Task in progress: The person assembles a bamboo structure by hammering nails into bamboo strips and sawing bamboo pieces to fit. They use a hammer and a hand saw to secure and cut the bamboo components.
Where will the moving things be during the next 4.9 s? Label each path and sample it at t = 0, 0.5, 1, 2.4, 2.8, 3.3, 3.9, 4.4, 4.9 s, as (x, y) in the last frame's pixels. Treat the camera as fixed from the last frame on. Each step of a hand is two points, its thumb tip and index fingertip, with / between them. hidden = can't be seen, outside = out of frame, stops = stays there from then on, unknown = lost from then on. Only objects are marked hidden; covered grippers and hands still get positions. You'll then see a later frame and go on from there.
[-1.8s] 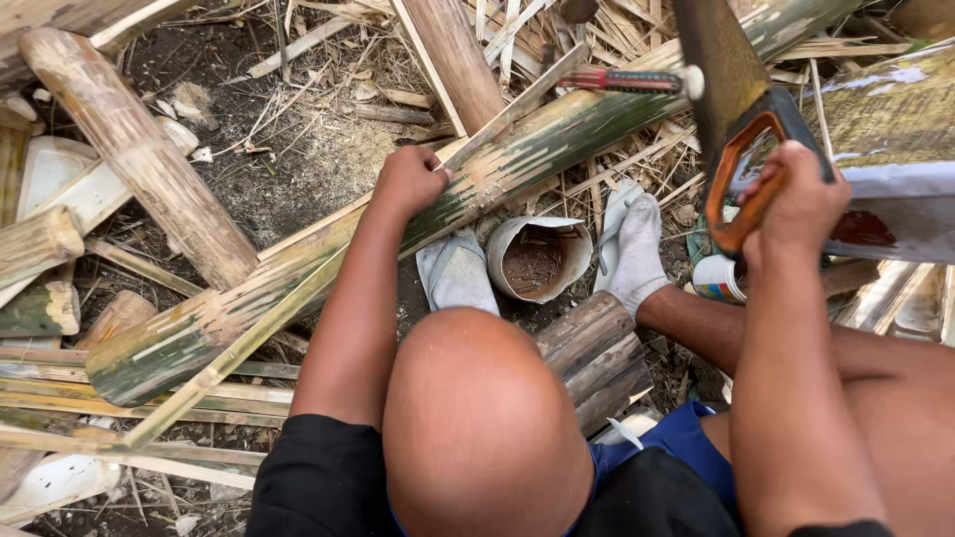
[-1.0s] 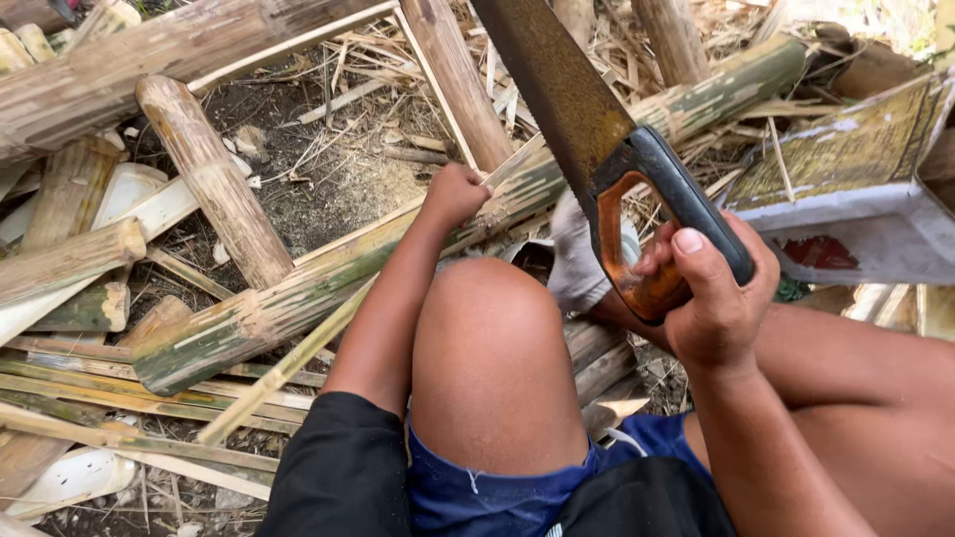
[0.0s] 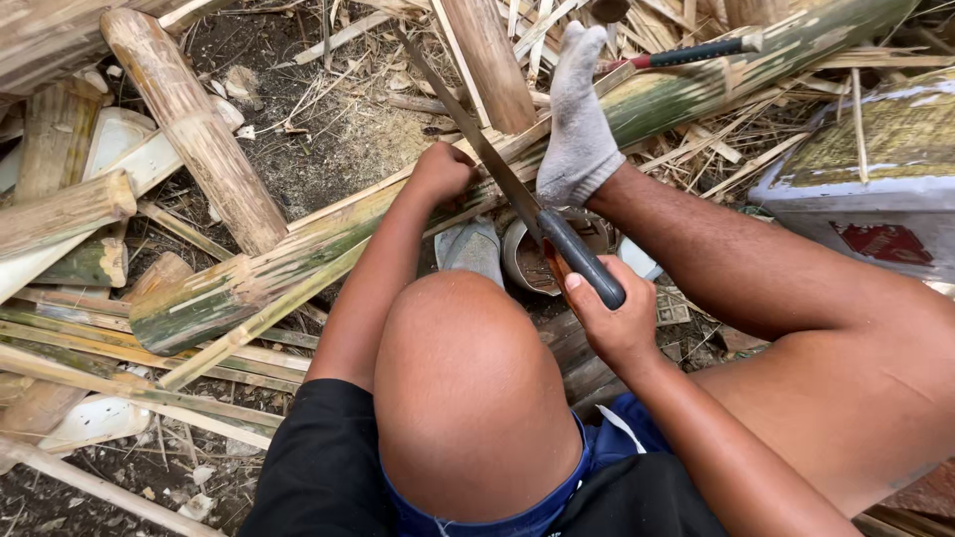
hand saw with orange and black handle: (515, 191) (502, 181) (533, 174) (529, 216) (540, 232) (512, 178) (526, 210) (515, 182) (550, 227)
long thin bamboo strip: (380, 239) (374, 236) (393, 225) (411, 223) (399, 211) (403, 212) (398, 215) stops
left hand: (472, 172)/(475, 171) (466, 171)/(466, 173) (470, 183)/(466, 165) (469, 173)/(458, 182) (464, 165)/(453, 170) (467, 161)/(455, 166) (463, 159)/(453, 164) (466, 158)/(453, 161) (473, 153)/(444, 176)
right hand: (571, 276)/(579, 273) (549, 267)/(559, 270) (592, 259)/(595, 275) (607, 308)/(615, 314) (619, 332)/(628, 344) (571, 252)/(584, 272) (605, 307)/(603, 310) (586, 261)/(590, 273) (624, 322)/(629, 325)

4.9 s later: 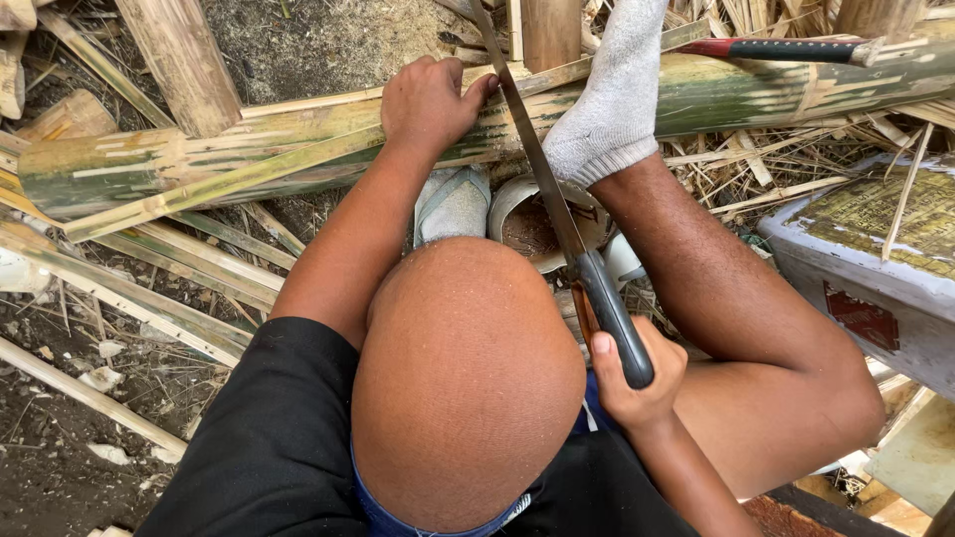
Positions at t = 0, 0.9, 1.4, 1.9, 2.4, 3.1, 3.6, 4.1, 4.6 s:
hand saw with orange and black handle: (555, 206) (563, 203) (579, 246) (575, 160) (591, 194) (582, 232) (575, 228) (555, 115) (550, 107)
long thin bamboo strip: (385, 134) (388, 134) (391, 132) (400, 130) (296, 153) (269, 157) (267, 166) (282, 159) (279, 166)
left hand: (495, 82)/(455, 100) (497, 91)/(460, 101) (499, 85)/(465, 97) (514, 112)/(495, 82) (368, 136)/(380, 121) (517, 110)/(507, 101) stops
right hand: (601, 333)/(606, 335) (622, 342)/(617, 350) (635, 393)/(629, 398) (634, 307)/(624, 320) (632, 348)/(634, 354) (625, 378)/(631, 388) (626, 385)/(626, 392) (591, 238)/(588, 257) (580, 204)/(579, 228)

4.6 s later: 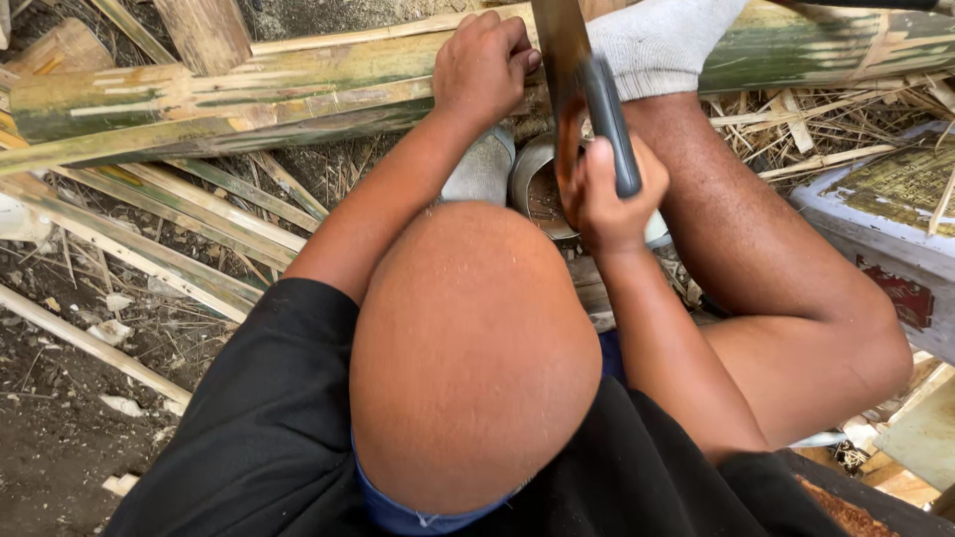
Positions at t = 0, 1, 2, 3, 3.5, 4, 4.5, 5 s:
hand saw with orange and black handle: (567, 48) (578, 141) (549, 164) (561, 158) (579, 207) (591, 229) (573, 183) (568, 175)
long thin bamboo strip: (276, 115) (244, 116) (279, 109) (296, 106) (300, 84) stops
left hand: (534, 54)/(517, 55) (378, 109)/(359, 76) (406, 90)/(406, 45) (502, 34)/(482, 33) (503, 26)/(480, 39) stops
right hand: (596, 157)/(593, 184) (622, 296)/(620, 304) (587, 298)/(594, 302) (603, 287)/(608, 292) (632, 354)/(623, 354) (643, 364)/(636, 349) (627, 334)/(620, 332) (621, 317)/(615, 318)

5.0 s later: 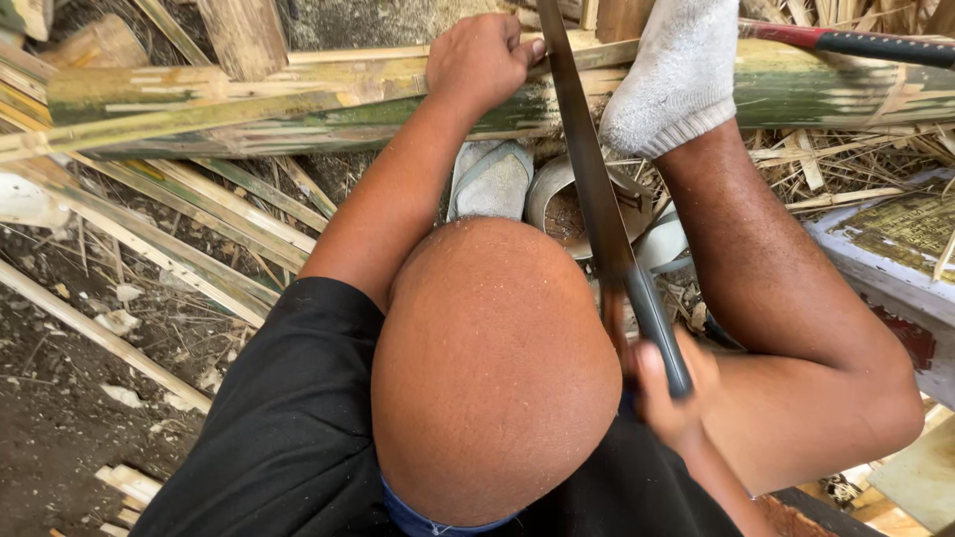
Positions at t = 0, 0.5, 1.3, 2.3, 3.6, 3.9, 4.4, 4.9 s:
hand saw with orange and black handle: (597, 201) (630, 127) (606, 165) (603, 168) (644, 269) (580, 77) (589, 91) (782, 28)
long thin bamboo strip: (336, 98) (318, 101) (445, 118) (446, 122) (440, 116) (418, 124) (397, 120) (366, 190)
left hand: (539, 46)/(509, 61) (523, 61)/(508, 51) (536, 102)/(536, 77) (537, 100)/(532, 76) (536, 97)/(531, 72) (535, 100)/(535, 73) (537, 111)/(540, 86) (541, 96)/(533, 62)
right hand: (645, 347)/(637, 347) (666, 285)/(647, 289) (640, 311)/(648, 321) (654, 308)/(648, 304) (732, 426)/(706, 435) (625, 193)/(620, 221) (642, 212)/(646, 232) (794, 209)/(751, 229)

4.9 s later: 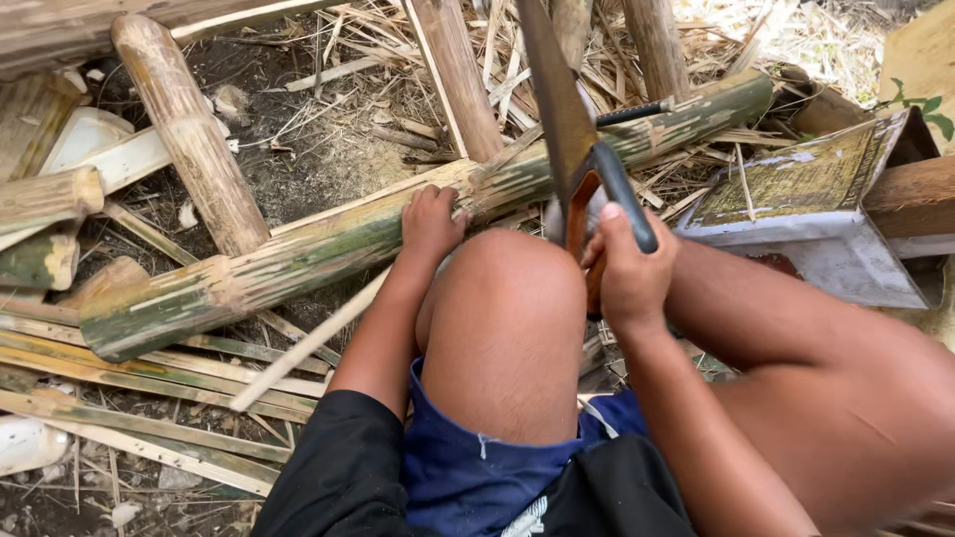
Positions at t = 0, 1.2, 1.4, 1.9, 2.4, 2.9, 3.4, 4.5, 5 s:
hand saw with orange and black handle: (570, 137) (551, 110) stops
claw hammer with red and black handle: (615, 116) (615, 116) (615, 116) (615, 116) (615, 116) (615, 116) (615, 116) (619, 138) (611, 136)
long thin bamboo strip: (343, 318) (348, 253) stops
short flat bamboo slat: (504, 155) (418, 205) (432, 209) (418, 206) (408, 203) (400, 193) stops
small metal nails: hidden hidden hidden hidden hidden (512, 281) (508, 260) (436, 199) (426, 208)
left hand: (465, 215)/(454, 196) (359, 238)/(360, 214) (372, 247)/(377, 231) (358, 247)/(362, 227) (400, 241)/(386, 209) (495, 271)/(501, 259) (503, 262)/(508, 259) (441, 201)/(445, 196) (437, 209)/(440, 205)
right hand: (611, 210)/(602, 230) (485, 188)/(474, 170) (503, 184)/(500, 151) (519, 308)/(523, 305) (531, 303)/(530, 299) (525, 297)/(526, 300) (536, 284)/(539, 283) (631, 162)/(632, 159) (616, 176)/(617, 174)

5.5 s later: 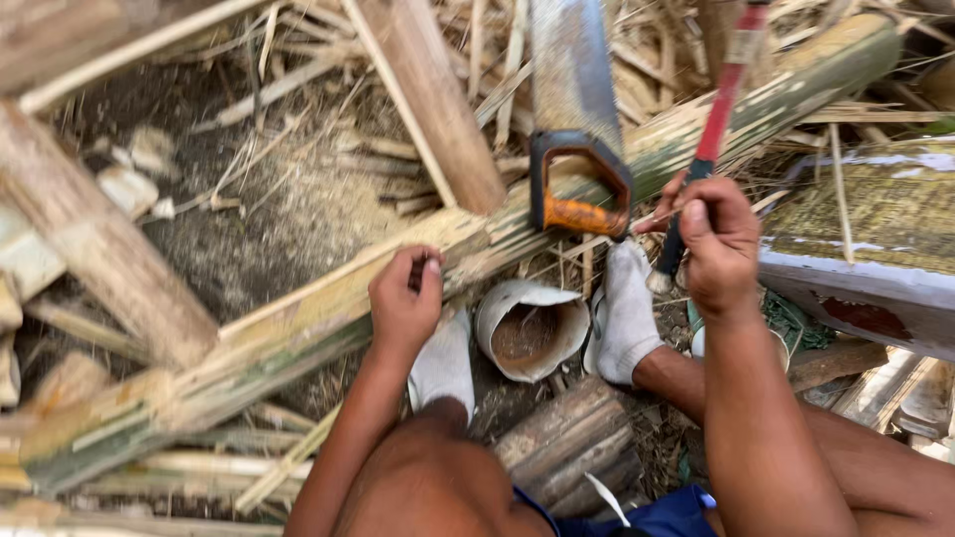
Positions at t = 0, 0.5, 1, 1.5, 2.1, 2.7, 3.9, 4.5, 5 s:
claw hammer with red and black handle: (713, 131) (519, 315) (502, 330) (531, 331) (504, 338) (585, 398) (360, 443) (339, 449) (308, 495)
short flat bamboo slat: (373, 292) (375, 320) (375, 309) (379, 309) (378, 308) (377, 314) (351, 367) (329, 381) (310, 387)
small metal nails: (421, 265) (433, 261) (445, 257) (465, 259) hidden hidden (317, 368) hidden hidden
left hand: (432, 262)/(436, 254) (443, 271)/(441, 255) (443, 263)/(446, 251) (459, 264)/(462, 256) (461, 263)/(464, 255) (461, 262)/(464, 259) (311, 372)/(311, 361) stops
right hand: (690, 207)/(684, 207) (545, 363)/(542, 356) (524, 379)/(521, 368) (543, 373)/(543, 367) (530, 382)/(526, 376) (562, 417)/(557, 414) (461, 439)/(435, 435) (452, 442)/(429, 439) (433, 473)/(408, 469)

